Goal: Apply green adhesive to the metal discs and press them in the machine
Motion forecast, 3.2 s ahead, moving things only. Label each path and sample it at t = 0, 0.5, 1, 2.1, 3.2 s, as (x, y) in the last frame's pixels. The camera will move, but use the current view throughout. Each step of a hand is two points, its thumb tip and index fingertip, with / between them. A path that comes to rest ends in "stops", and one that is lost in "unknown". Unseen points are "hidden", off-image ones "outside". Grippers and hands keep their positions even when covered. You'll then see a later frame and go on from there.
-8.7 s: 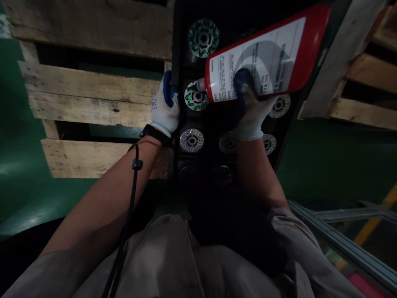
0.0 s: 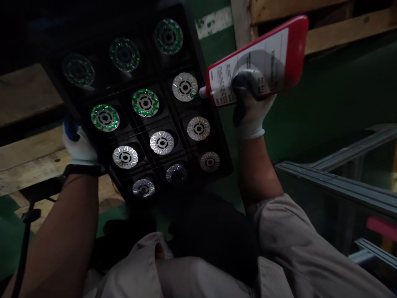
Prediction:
red adhesive bottle: (256, 67) (249, 67) (239, 62) (242, 49) (261, 47)
right hand: (237, 84)/(254, 73) (230, 87)/(249, 72) (218, 83)/(246, 59) (221, 68)/(247, 57) (234, 62)/(264, 53)

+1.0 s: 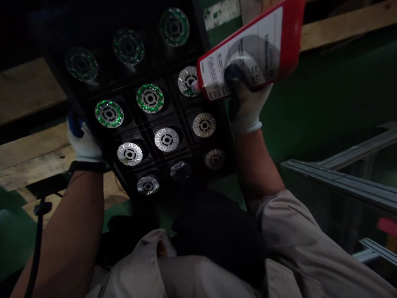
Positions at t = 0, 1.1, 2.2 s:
red adhesive bottle: (249, 54) (252, 39) (273, 36)
right hand: (226, 76)/(256, 51) (229, 61)/(257, 48) (244, 53)/(275, 44)

